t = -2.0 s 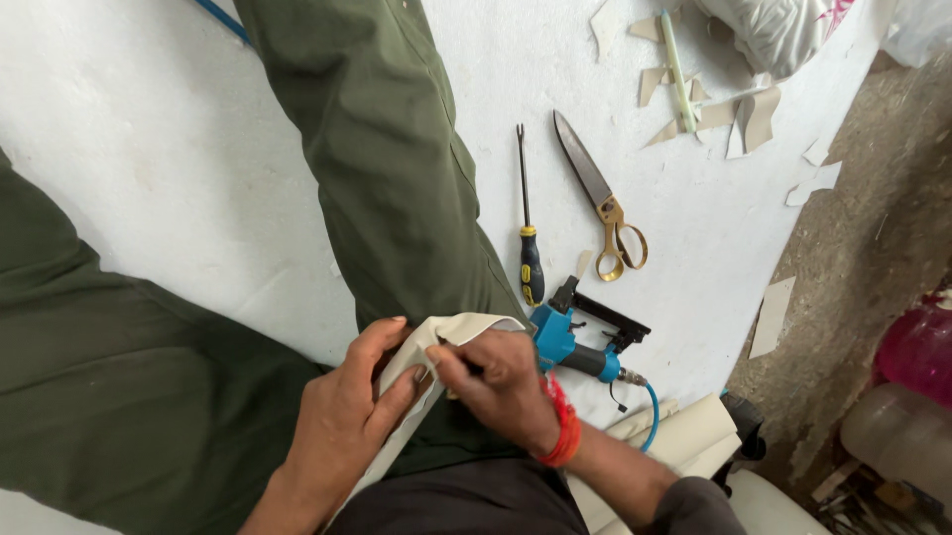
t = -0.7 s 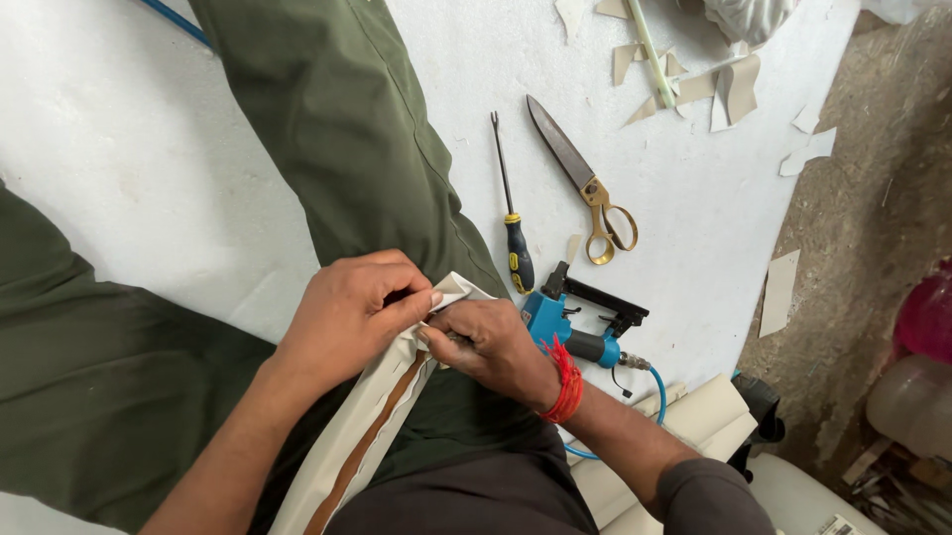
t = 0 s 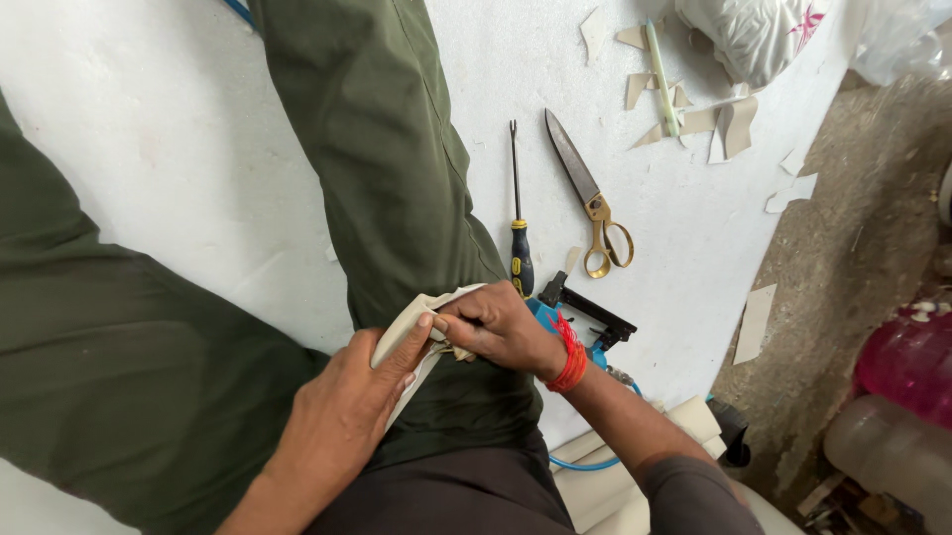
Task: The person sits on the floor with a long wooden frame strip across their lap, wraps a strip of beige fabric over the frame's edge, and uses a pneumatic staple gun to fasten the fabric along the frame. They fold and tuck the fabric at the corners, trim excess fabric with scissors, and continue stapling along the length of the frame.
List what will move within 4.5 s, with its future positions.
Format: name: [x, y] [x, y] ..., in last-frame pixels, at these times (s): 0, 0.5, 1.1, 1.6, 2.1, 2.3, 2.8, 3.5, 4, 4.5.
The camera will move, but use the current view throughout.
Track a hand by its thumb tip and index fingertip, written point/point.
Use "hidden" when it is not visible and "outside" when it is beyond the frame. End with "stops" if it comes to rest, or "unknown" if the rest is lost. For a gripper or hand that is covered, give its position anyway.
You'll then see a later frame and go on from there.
wooden frame strip wrapped in beige fabric: [396, 389] [398, 391] [406, 391] [400, 393] [394, 412] [404, 400] [395, 425] [442, 372] [438, 353] [436, 367]
left hand: [407, 383]/[422, 313] [413, 379]/[386, 294] [411, 383]/[420, 307] [408, 382]/[399, 300] [410, 380]/[426, 316] [407, 382]/[436, 312] [414, 376]/[444, 308] [441, 357]/[444, 299] [436, 365]/[436, 306] [436, 373]/[434, 340]
right hand: [435, 323]/[438, 334] [433, 330]/[435, 326] [434, 331]/[440, 321] [430, 331]/[436, 325] [441, 326]/[437, 321] [445, 329]/[437, 323] [451, 324]/[447, 321] [466, 343]/[464, 340] [448, 343]/[458, 368] [459, 351]/[459, 351]

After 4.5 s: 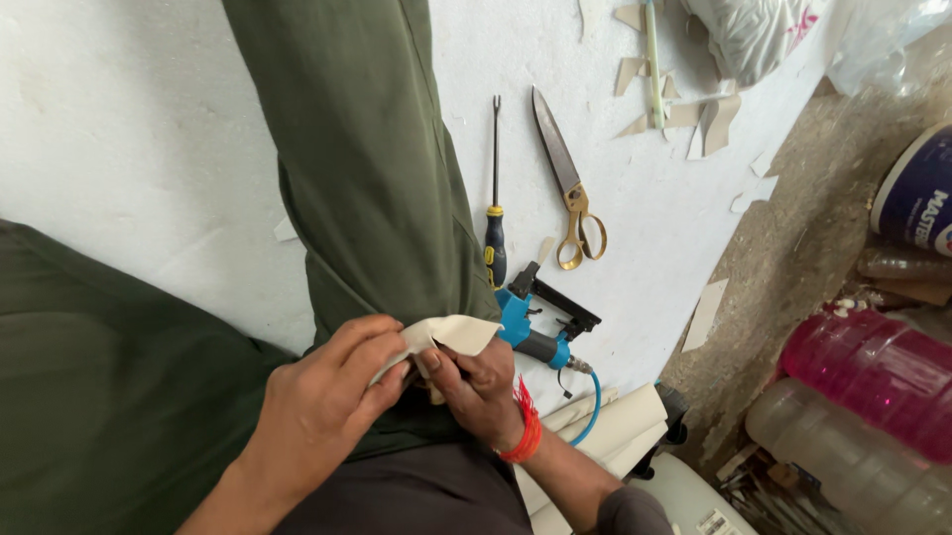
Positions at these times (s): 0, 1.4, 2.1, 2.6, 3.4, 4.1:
wooden frame strip wrapped in beige fabric: [399, 364] [257, 465] [262, 463] [259, 469] [284, 484] [280, 460]
blue pneumatic staple gun: [535, 321] [539, 312] [536, 369] [515, 375] [553, 403] [481, 412]
left hand: [399, 372]/[398, 337] [388, 366]/[434, 311] [398, 366]/[431, 310] [403, 362]/[430, 311] [391, 322]/[432, 288] [438, 310]/[443, 290]
right hand: [425, 347]/[424, 346] [518, 347]/[549, 299] [519, 410]/[529, 391] [495, 403]/[516, 390] [533, 431]/[536, 413] [472, 434]/[491, 420]

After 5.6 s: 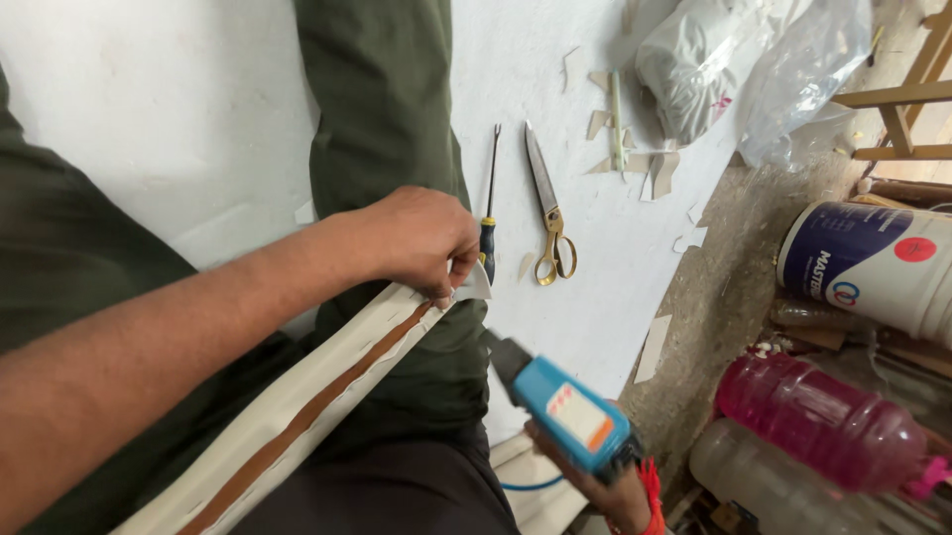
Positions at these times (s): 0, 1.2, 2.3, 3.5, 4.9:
wooden frame strip wrapped in beige fabric: [280, 438] [181, 343] [177, 296] [192, 261] [191, 289]
blue pneumatic staple gun: [562, 412] [518, 364] stops
left hand: [440, 303]/[443, 280] [394, 279]/[359, 254] [186, 183]/[81, 49] outside [210, 102]/outside
right hand: [525, 419]/[531, 394] [542, 307]/[520, 295] [205, 87]/[179, 90] outside/[136, 49] outside/[140, 51]

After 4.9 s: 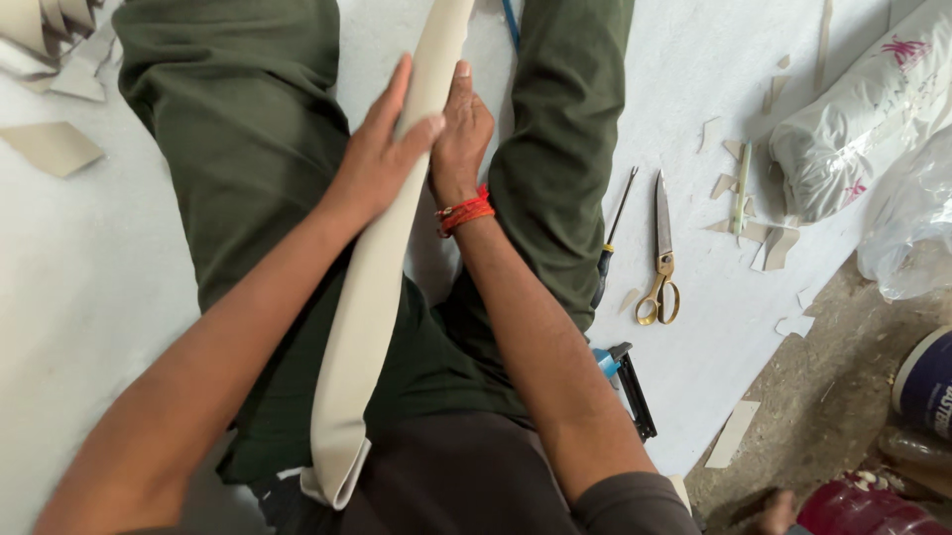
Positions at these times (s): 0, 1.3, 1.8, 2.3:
wooden frame strip wrapped in beige fabric: [384, 245] [391, 212] [365, 240] [444, 256]
left hand: [444, 111]/[413, 33] outside [427, 101]/[429, 17] [481, 174]/[502, 96]
right hand: [471, 17]/[422, 68] [473, 40]/[424, 74] [446, 40]/[410, 89] [621, 298]/[625, 301]

